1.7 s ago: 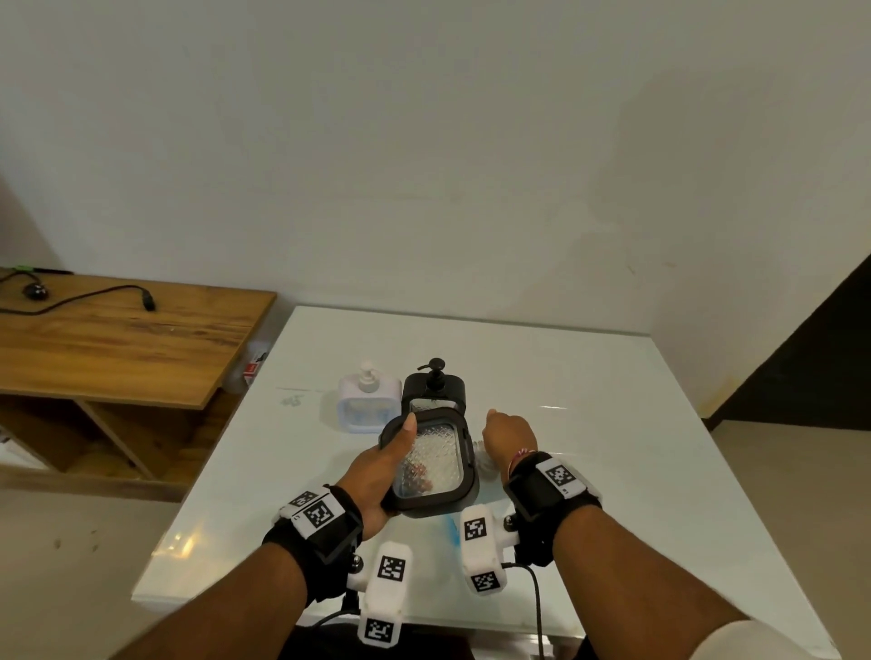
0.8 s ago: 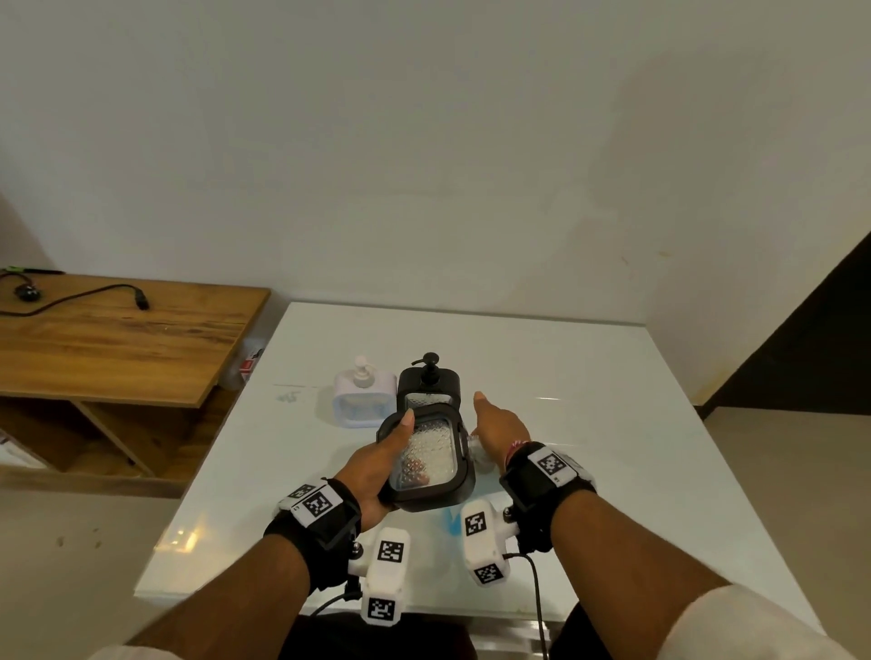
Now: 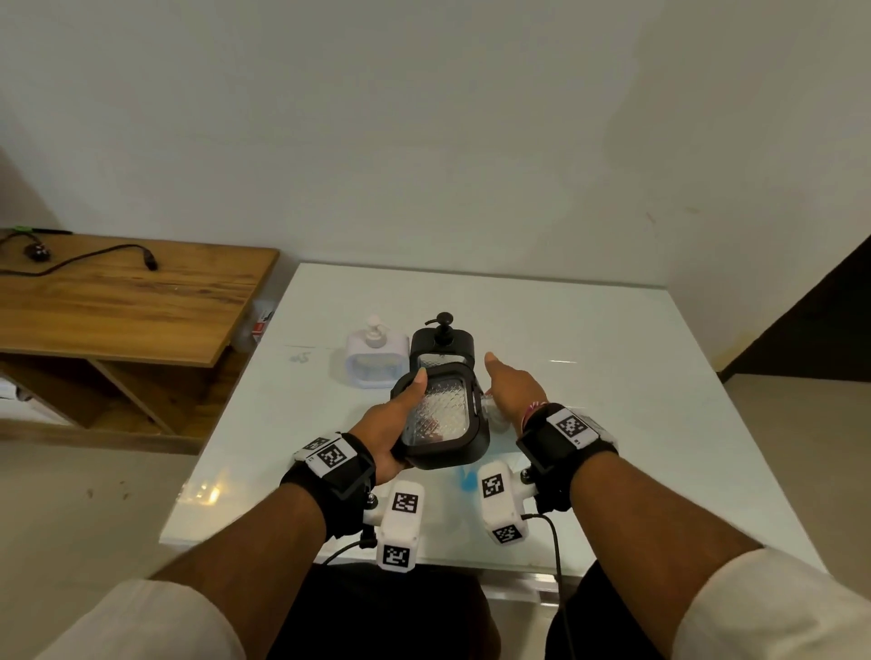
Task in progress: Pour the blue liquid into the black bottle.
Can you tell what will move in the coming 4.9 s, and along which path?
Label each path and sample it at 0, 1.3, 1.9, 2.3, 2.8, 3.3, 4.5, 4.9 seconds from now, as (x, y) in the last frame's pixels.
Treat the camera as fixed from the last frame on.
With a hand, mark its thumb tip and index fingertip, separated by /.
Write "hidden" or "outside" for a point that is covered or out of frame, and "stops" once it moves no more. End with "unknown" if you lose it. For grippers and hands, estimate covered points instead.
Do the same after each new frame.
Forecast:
left hand: (426, 373)/(445, 394) (437, 384)/(454, 399) (436, 387)/(450, 404) (439, 386)/(446, 404) (442, 384)/(445, 400) (448, 385)/(449, 400) (429, 385)/(447, 402) (428, 384)/(448, 402)

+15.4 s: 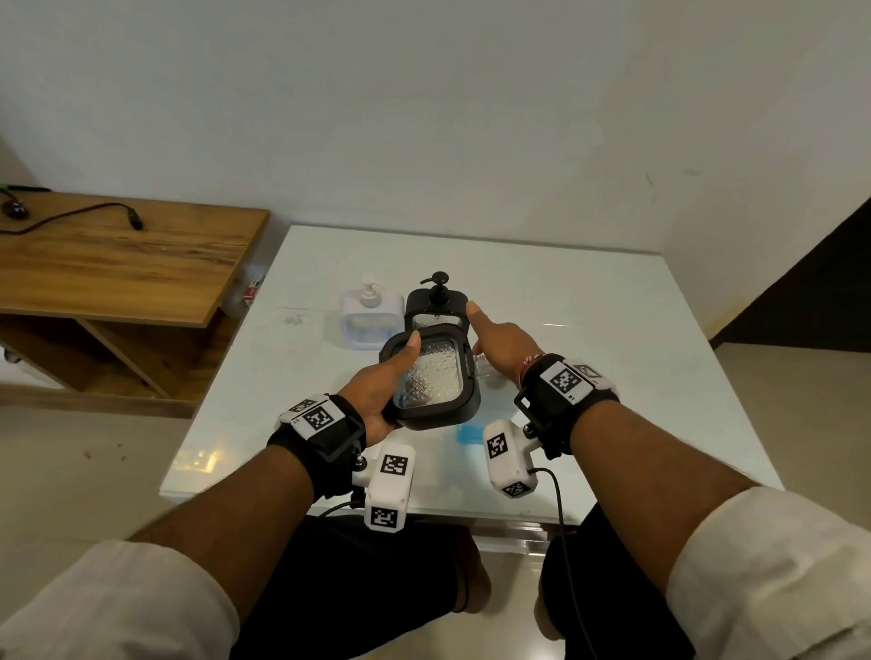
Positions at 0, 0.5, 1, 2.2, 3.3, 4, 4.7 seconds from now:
right hand: (470, 301)/(470, 345) (464, 308)/(471, 353) (468, 295)/(464, 341) (478, 302)/(479, 340) (488, 286)/(482, 331) (483, 294)/(486, 334) (482, 301)/(490, 331)

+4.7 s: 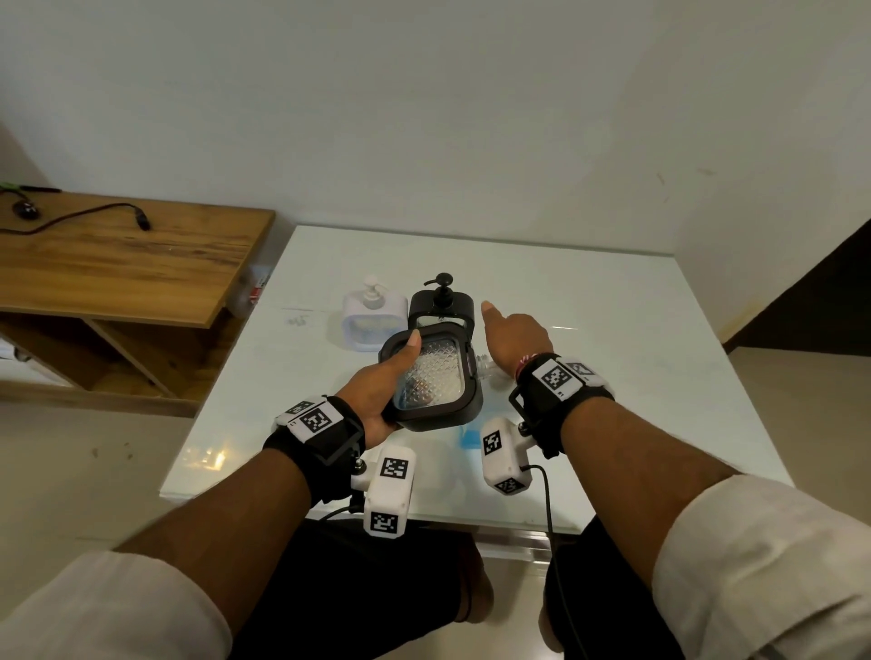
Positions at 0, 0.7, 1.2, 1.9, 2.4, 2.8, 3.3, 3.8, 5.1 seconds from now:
right hand: (487, 302)/(495, 334) (478, 296)/(487, 338) (489, 278)/(491, 317) (480, 281)/(491, 301) (485, 300)/(499, 321) (487, 276)/(497, 297) (486, 300)/(504, 319) (487, 296)/(509, 313) (485, 291)/(498, 320)

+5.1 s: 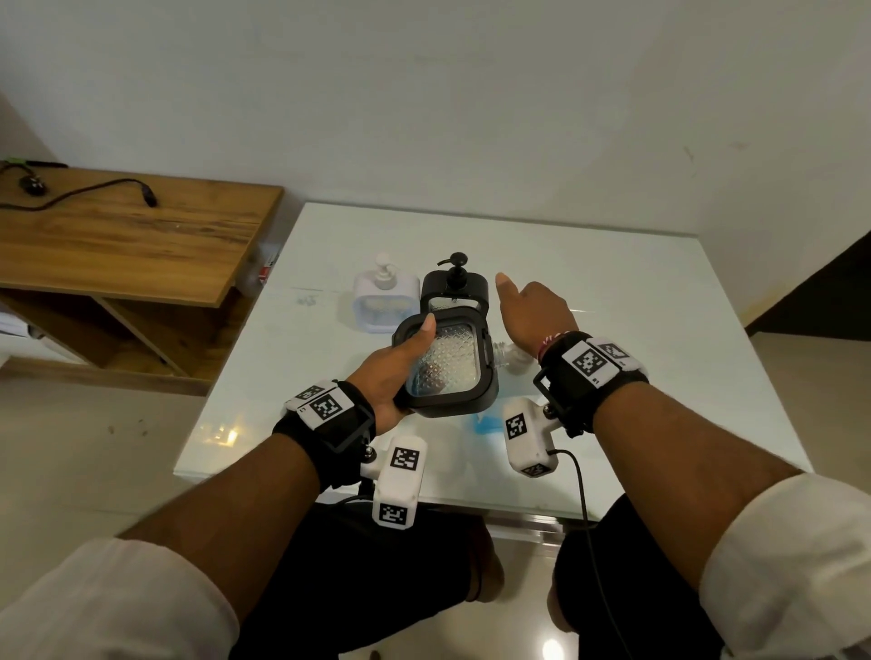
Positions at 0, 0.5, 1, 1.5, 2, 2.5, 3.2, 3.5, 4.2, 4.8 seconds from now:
black square bottle with clear textured window: (446, 361) (442, 361) (442, 361) (441, 362) (435, 349) (435, 357) (438, 346) (441, 344) (447, 353) (444, 353)
left hand: (434, 320)/(449, 337) (430, 320)/(445, 336) (429, 322)/(447, 338) (429, 320)/(447, 335) (418, 311)/(442, 323) (421, 316)/(442, 331) (424, 306)/(439, 320) (425, 303)/(440, 318) (429, 310)/(451, 326) (427, 312)/(448, 327)
right hand: (502, 272)/(514, 303) (503, 264)/(517, 296) (498, 266)/(513, 294) (499, 273)/(512, 303) (489, 279)/(501, 318) (510, 265)/(490, 315) (526, 264)/(476, 322) (518, 264)/(469, 323) (514, 259)/(474, 308) (518, 286)/(511, 313)

